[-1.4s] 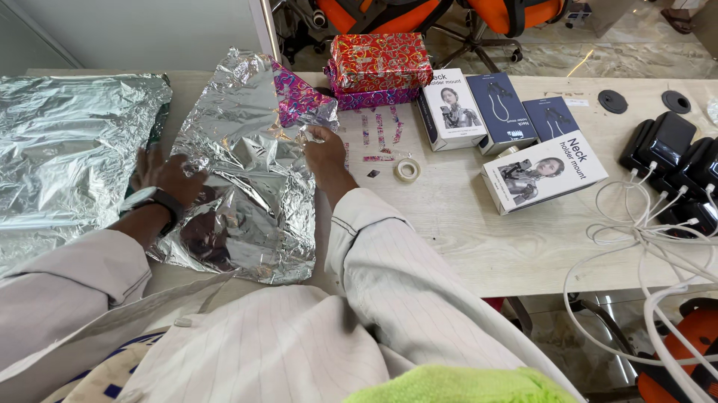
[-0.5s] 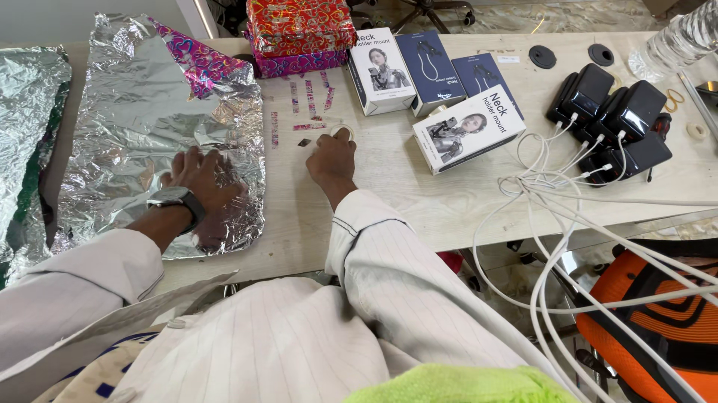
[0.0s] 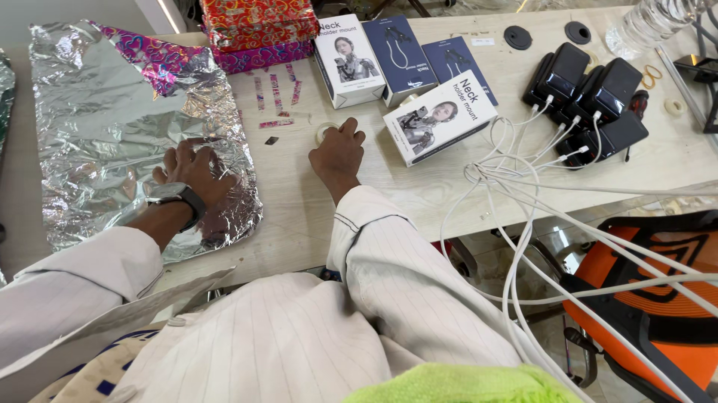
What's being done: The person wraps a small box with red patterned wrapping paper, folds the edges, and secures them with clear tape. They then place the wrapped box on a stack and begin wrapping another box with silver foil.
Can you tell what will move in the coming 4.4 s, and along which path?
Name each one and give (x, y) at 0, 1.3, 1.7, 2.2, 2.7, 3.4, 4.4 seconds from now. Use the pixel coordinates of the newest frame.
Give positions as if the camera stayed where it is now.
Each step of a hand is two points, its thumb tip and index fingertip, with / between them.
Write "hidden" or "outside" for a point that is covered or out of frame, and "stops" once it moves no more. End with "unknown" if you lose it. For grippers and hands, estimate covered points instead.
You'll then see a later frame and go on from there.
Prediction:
silver foil wrapping sheet with pink patterned side: (140, 140) (146, 144) (155, 148) (146, 151) (155, 159) (159, 180) (156, 163)
white and navy neck holder mount box: (348, 60) (337, 65) (346, 67) (325, 66) (267, 86) (161, 132) (194, 145)
left hand: (235, 183)/(210, 154) (239, 151)/(212, 135) (225, 163)/(193, 151) (210, 183)/(191, 167) (199, 187)/(179, 158) (92, 129)/(106, 129) (134, 215)/(72, 210)
right hand: (319, 154)/(327, 144) (312, 105)/(343, 78) (311, 91)/(351, 72) (304, 88)/(348, 104) (252, 113)/(302, 112) (184, 130)/(197, 89) (219, 141)/(246, 135)

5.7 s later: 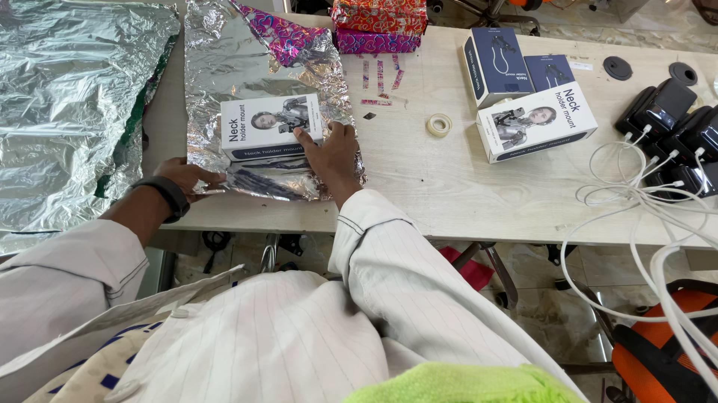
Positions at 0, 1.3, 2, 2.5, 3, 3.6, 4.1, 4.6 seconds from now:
silver foil wrapping sheet with pink patterned side: (267, 95) (258, 82) (269, 78) (283, 73) (288, 76) stops
white and navy neck holder mount box: (270, 127) (264, 111) (272, 111) (281, 106) stops
left hand: (221, 175)/(201, 166) (227, 136)/(215, 132) (238, 132)/(225, 98) (239, 119)/(233, 99) (234, 120)/(231, 128) (202, 115)/(197, 115) (240, 122)/(231, 117) (237, 120)/(236, 116)
right hand: (296, 132)/(329, 128) (311, 118)/(313, 109) (307, 116)/(323, 116) (318, 118)/(332, 115) (322, 123)/(335, 118) stops

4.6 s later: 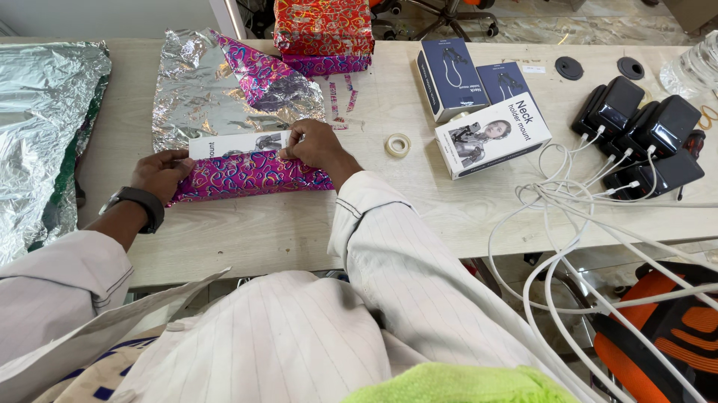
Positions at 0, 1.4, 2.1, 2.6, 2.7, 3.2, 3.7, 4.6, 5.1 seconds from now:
white and navy neck holder mount box: (240, 146) (240, 148) (237, 147) (236, 148) (235, 148) (238, 145) (240, 147) (236, 154) (230, 124)
left hand: (190, 163)/(189, 157) (198, 159)/(187, 134) (194, 164)/(187, 137) (192, 163)/(186, 141) (191, 162)/(185, 140) (216, 158)/(204, 131) (217, 167)/(210, 160) (215, 165)/(200, 159) (177, 116)/(152, 111)
right hand: (280, 157)/(295, 150) (280, 160)/(284, 140) (281, 156)/(279, 129) (281, 156)/(284, 132) (280, 155)/(286, 132) (278, 153)/(296, 134) (270, 145)/(284, 136) (279, 130)/(295, 143) (270, 87)/(285, 101)

